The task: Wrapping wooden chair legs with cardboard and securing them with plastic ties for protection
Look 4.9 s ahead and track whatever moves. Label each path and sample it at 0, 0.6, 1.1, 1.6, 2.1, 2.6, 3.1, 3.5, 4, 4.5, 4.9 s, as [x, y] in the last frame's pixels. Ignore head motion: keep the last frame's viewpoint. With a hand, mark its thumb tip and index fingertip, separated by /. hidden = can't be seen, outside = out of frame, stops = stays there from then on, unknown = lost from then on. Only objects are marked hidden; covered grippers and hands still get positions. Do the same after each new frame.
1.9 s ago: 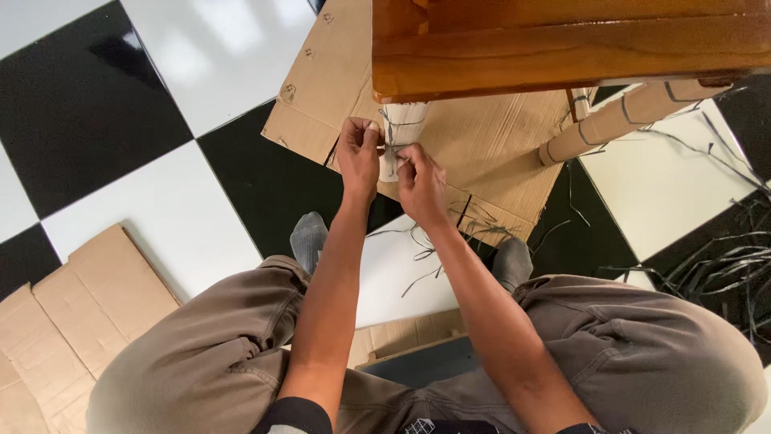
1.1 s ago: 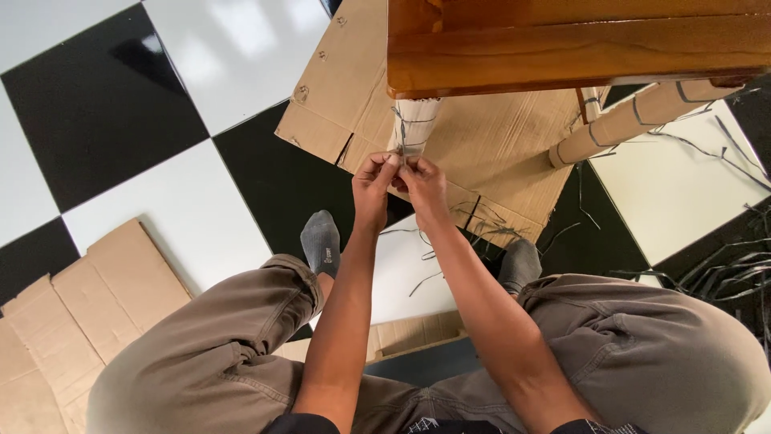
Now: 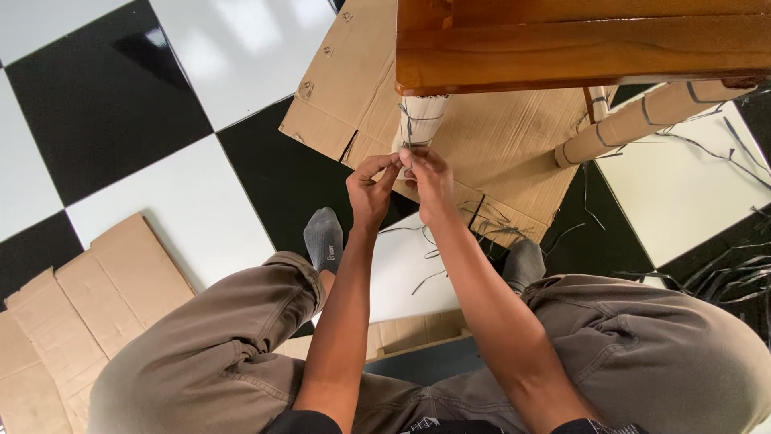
left hand: [401, 162]/[400, 158] [398, 161]/[400, 158] [392, 159]/[390, 153] [396, 161]/[398, 161] [393, 156]/[397, 156] [395, 146]/[396, 157] [396, 150]/[397, 153] [397, 151]/[399, 153] [397, 151]/[400, 154] [399, 151]/[401, 158] [398, 159]/[401, 153]

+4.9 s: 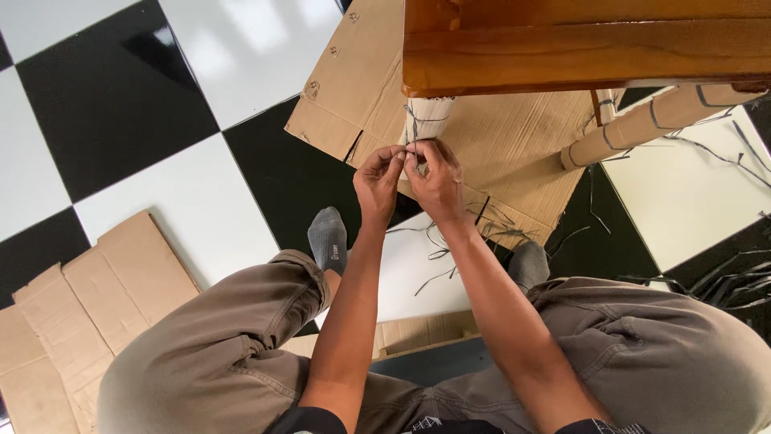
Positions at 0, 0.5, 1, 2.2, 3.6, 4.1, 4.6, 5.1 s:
varnished wooden chair: [588, 51] [588, 51] [588, 51] [588, 51] [588, 51] [588, 51] [588, 51] [629, 50]
black plastic tie: [410, 145] [407, 145] [405, 147] [411, 150] [410, 152] [411, 149] [479, 141] [479, 141]
left hand: [402, 154]/[404, 149] [402, 153]/[406, 149] [405, 153]/[403, 149] [400, 147]/[402, 147] [406, 154]/[406, 155] [407, 156]/[409, 159] [388, 100]/[387, 99] outside
right hand: [409, 153]/[406, 151] [407, 154]/[403, 151] [409, 156]/[403, 152] [417, 161]/[424, 156] [406, 170]/[407, 169] [413, 172]/[411, 172] [569, 123]/[590, 115] [645, 76]/[719, 83]

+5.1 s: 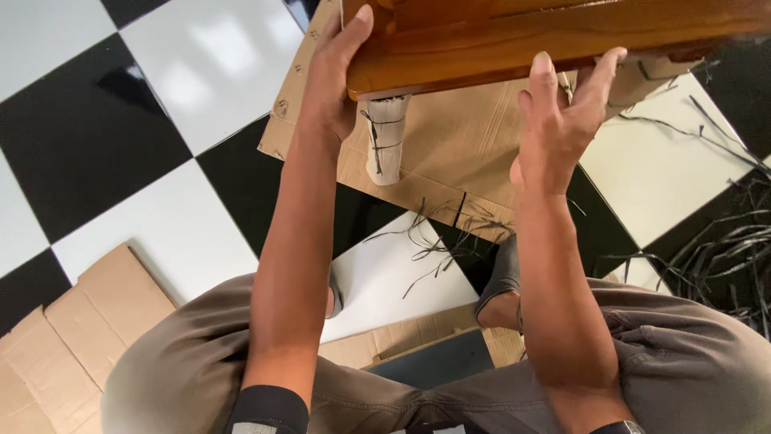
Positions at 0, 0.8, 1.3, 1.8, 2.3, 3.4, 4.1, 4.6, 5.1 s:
varnished wooden chair: [530, 39] [473, 38] [446, 41] [434, 59] stops
flat cardboard sheet: [434, 121] [431, 80] [413, 77] [394, 83] stops
black plastic tie: [395, 231] [395, 231] [395, 231] [395, 231] [399, 207] [402, 215] [404, 203] [410, 205] [439, 181]
left hand: [368, 22]/outside [410, 11]/[423, 3] [405, 30]/[400, 15] [360, 85]/[375, 68] [383, 182]/[387, 184] [389, 199]/[388, 200] [365, 204]/[364, 208] [366, 195]/[365, 198] [382, 157]/[381, 154]
right hand: [543, 61]/[620, 53] outside outside [471, 147]/[465, 153] [432, 203]/[429, 193] [421, 223]/[420, 223] [440, 219]/[438, 223] [444, 211]/[446, 216] [514, 160]/[517, 174]

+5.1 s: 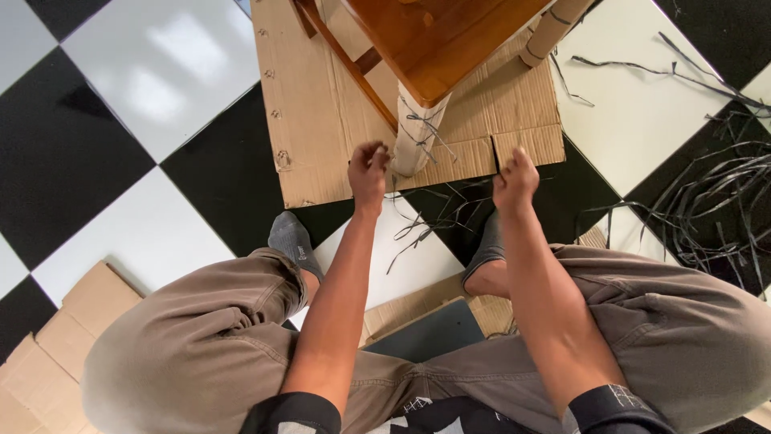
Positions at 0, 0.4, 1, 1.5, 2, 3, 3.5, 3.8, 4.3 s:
black plastic tie: [441, 169] [414, 124] [407, 131] [402, 136] [401, 158] [401, 173] stops
left hand: [382, 148]/[382, 145] [402, 108]/[419, 88] [415, 114]/[431, 100] [400, 132]/[395, 137] [396, 157]/[401, 158] [404, 165]/[403, 167] [407, 172]/[406, 174] [409, 174]/[409, 175] [409, 183]/[410, 179]
right hand: [515, 147]/[519, 161] [441, 111]/[440, 115] [442, 115]/[441, 114] [445, 124]/[447, 127] [439, 144]/[438, 146] [407, 182]/[405, 182] [400, 197]/[400, 198] [417, 174]/[416, 176] [410, 164]/[411, 167]

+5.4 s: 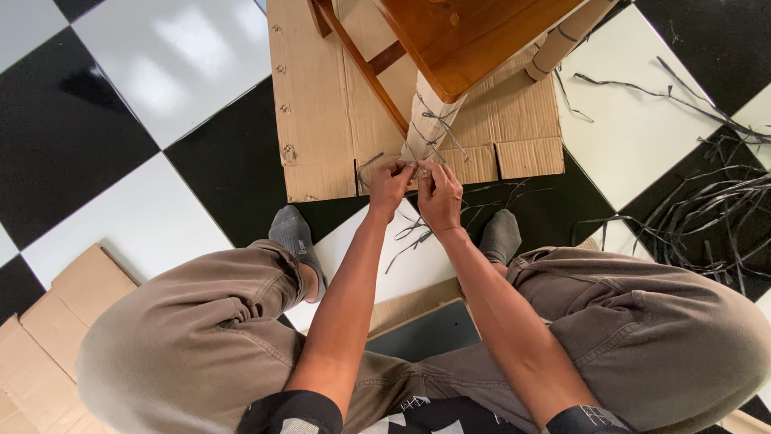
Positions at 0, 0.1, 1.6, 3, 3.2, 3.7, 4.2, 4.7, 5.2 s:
left hand: [412, 165]/[414, 169] [412, 164]/[414, 169] [409, 167]/[410, 167] [412, 169]/[410, 167] [416, 169]/[407, 168] [410, 165]/[405, 165] [417, 169]/[413, 168] [426, 171]/[423, 172] [426, 175]/[426, 174]
right hand: [429, 178]/[417, 162] [427, 179]/[416, 164] [420, 169]/[417, 167] [424, 173]/[422, 167] [429, 169]/[429, 167] [451, 165]/[450, 165] [455, 165]/[453, 166] [413, 183]/[417, 185] [427, 163]/[426, 165]

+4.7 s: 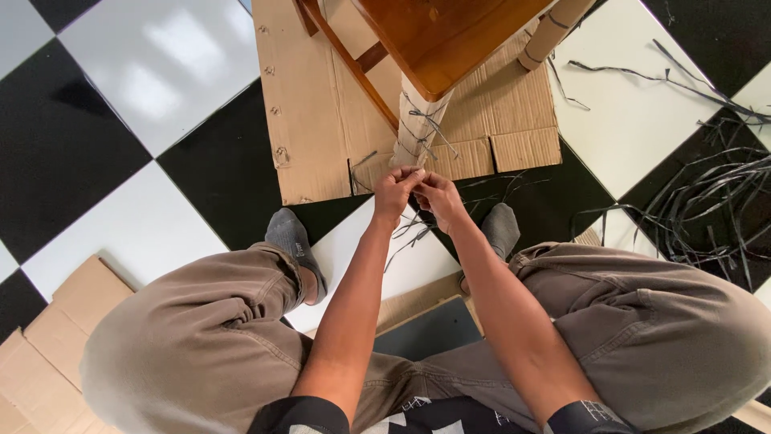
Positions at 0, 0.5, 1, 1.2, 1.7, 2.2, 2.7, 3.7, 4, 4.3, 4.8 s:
left hand: [423, 171]/[420, 171] [424, 174]/[423, 173] [414, 173]/[412, 166] [419, 172]/[419, 168] [419, 172]/[419, 168] [417, 175]/[415, 172] [406, 158]/[414, 162] [413, 160]/[416, 163] stops
right hand: [411, 183]/[415, 185] [423, 163]/[423, 165] [425, 164]/[424, 161] [425, 166]/[424, 163] [424, 171]/[424, 168] [429, 162]/[421, 154] [425, 162]/[421, 158] [424, 159]/[424, 158] [424, 164]/[422, 160] [420, 165]/[415, 163] [422, 166]/[427, 162]

